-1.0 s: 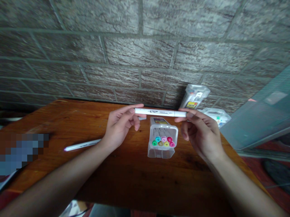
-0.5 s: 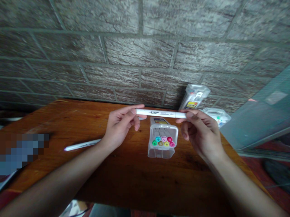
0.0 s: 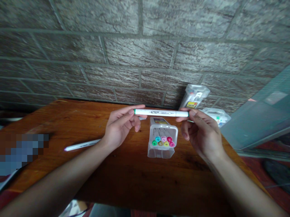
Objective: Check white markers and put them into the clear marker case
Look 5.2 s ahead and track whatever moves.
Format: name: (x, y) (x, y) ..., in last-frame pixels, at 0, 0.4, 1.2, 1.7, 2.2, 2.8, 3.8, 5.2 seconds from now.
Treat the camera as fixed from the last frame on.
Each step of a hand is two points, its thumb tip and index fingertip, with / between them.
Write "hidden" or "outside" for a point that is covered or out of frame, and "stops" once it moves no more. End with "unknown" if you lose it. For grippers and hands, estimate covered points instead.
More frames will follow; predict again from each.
white marker with green ends: (161, 113) (161, 113) (160, 112) (160, 86) (162, 78) (169, 82) (178, 88) (179, 89)
left hand: (138, 111)/(144, 105) (137, 110)/(144, 105) (140, 108)/(142, 105) (145, 72)/(146, 70) (165, 68)/(161, 59) (172, 77)/(175, 64) (176, 87)/(182, 79) (177, 87)/(183, 79)
right hand: (188, 111)/(182, 110) (189, 111)/(181, 110) (176, 117)/(176, 111) (172, 98)/(174, 97) (162, 94)/(162, 95) (163, 95)/(164, 95) (167, 89)/(163, 88) (168, 88)/(164, 90)

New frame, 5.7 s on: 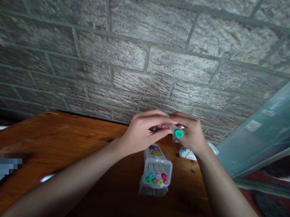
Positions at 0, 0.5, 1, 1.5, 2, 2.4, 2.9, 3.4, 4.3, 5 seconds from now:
white marker with green ends: (174, 130) (175, 130) (175, 130) (175, 131) (175, 131) (175, 131) (175, 131) (175, 131) (175, 131) (167, 124)
left hand: (173, 130)/(179, 125) (173, 130)/(178, 126) (173, 130)/(178, 126) (173, 130)/(178, 126) (173, 131)/(179, 127) (173, 131)/(179, 127) (172, 131)/(178, 126) (173, 131)/(179, 126) (173, 131)/(178, 127) (170, 127)/(174, 121)

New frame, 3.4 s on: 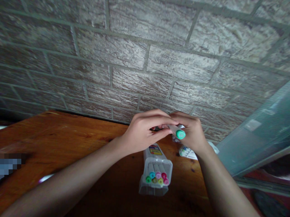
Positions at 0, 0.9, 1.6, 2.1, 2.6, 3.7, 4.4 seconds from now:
white marker with green ends: (175, 130) (175, 130) (167, 123) (167, 122) (167, 130) (169, 130) (172, 124)
left hand: (173, 130)/(179, 125) (173, 130)/(179, 126) (170, 126)/(174, 120) (156, 124)/(160, 121) (169, 131)/(166, 130) (171, 129)/(169, 128) (169, 129)/(167, 126)
right hand: (164, 125)/(162, 126) (165, 124)/(162, 126) (168, 124)/(166, 123) (173, 125)/(172, 119) (167, 134)/(165, 131) (168, 136)/(162, 129) (175, 129)/(175, 126)

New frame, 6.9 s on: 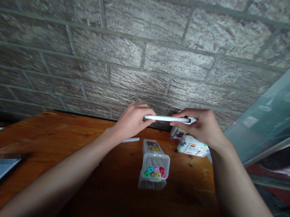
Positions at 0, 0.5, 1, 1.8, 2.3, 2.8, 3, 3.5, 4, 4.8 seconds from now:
white marker with green ends: (167, 119) (165, 122) (170, 135) (162, 154) (162, 151) (164, 150) (165, 152) (162, 152) stops
left hand: (154, 120)/(155, 119) (161, 123)/(162, 123) (157, 136)/(159, 133) (144, 150)/(150, 143) (141, 147)/(145, 147) (143, 152)/(148, 150) (145, 153)/(149, 148) (141, 147)/(145, 146) (140, 147)/(144, 146) (141, 148)/(143, 143)
right hand: (171, 123)/(171, 120) (168, 126)/(167, 124) (177, 140)/(176, 135) (166, 161)/(168, 153) (181, 153)/(176, 148) (183, 151)/(178, 145) (182, 155)/(180, 149) (175, 162)/(175, 157) (174, 164)/(174, 159) (176, 164)/(176, 160)

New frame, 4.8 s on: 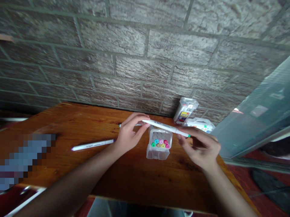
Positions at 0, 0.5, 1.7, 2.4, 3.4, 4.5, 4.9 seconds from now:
white marker with green ends: (165, 128) (184, 137) (161, 144) (159, 141) (159, 138) stops
left hand: (148, 125)/(150, 121) (147, 124)/(148, 117) (148, 128)/(152, 121) (154, 136)/(154, 120) (156, 139)/(156, 121) (146, 135)/(155, 134) (147, 134)/(155, 134)
right hand: (178, 136)/(177, 131) (194, 140)/(200, 138) (161, 147)/(158, 141) (160, 144)/(156, 138) (159, 142)/(158, 138) stops

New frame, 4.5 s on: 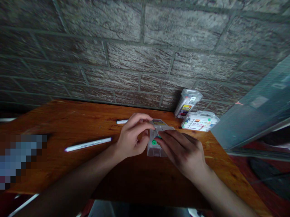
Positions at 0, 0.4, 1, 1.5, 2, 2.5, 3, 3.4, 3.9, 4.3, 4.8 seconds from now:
white marker with purple ends: (88, 144) (88, 144) (88, 144) (88, 144) (88, 144) (88, 144) (88, 144) (88, 144) (88, 144) (89, 146) (107, 151)
left hand: (145, 132)/(155, 131) (146, 131)/(155, 131) (145, 130)/(154, 130) (148, 136)/(158, 138) (147, 135)/(158, 136) (146, 133)/(159, 133) (145, 133)/(158, 131) (124, 107)/(129, 103) (117, 121)/(123, 117) (109, 145)/(111, 136) (124, 128)/(122, 129)
right hand: (159, 140)/(159, 135) (159, 139)/(158, 134) (164, 139)/(164, 134) (162, 138)/(161, 133) (162, 138)/(158, 132) (164, 138)/(160, 134) (167, 137)/(162, 134) (180, 128)/(177, 135) (179, 123)/(177, 131) stops

